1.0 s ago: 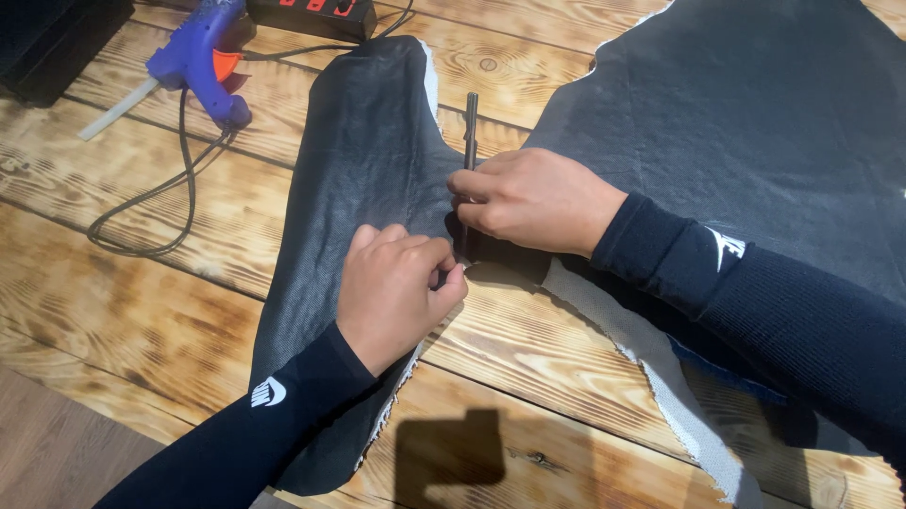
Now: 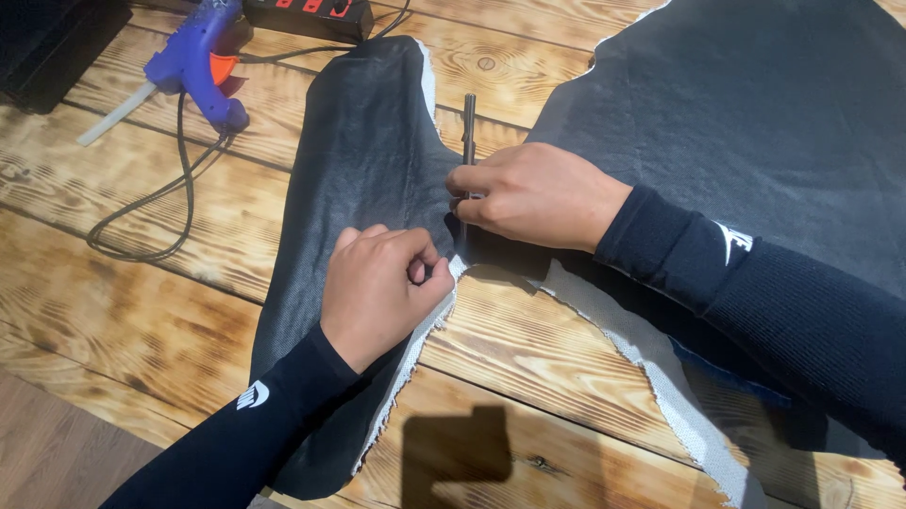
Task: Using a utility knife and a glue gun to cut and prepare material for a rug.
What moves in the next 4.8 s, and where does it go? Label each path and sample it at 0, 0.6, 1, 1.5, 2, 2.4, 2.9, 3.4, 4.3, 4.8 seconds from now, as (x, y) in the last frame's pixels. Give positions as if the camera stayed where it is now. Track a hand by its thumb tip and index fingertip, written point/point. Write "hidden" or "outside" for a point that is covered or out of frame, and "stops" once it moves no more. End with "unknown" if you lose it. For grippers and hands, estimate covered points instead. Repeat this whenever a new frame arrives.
slim metal utility knife: (467, 175) (471, 164) (473, 162) (474, 169) (477, 160) (483, 156) (480, 163) (475, 162) (483, 158) (502, 148)
right hand: (484, 217)/(465, 207) (480, 209)/(463, 194) (475, 204)/(469, 194) (479, 209)/(466, 198) (479, 200)/(470, 189) (481, 194)/(474, 185) (482, 202)/(470, 193) (479, 202)/(468, 192) (483, 197)/(475, 190) (497, 183)/(490, 176)

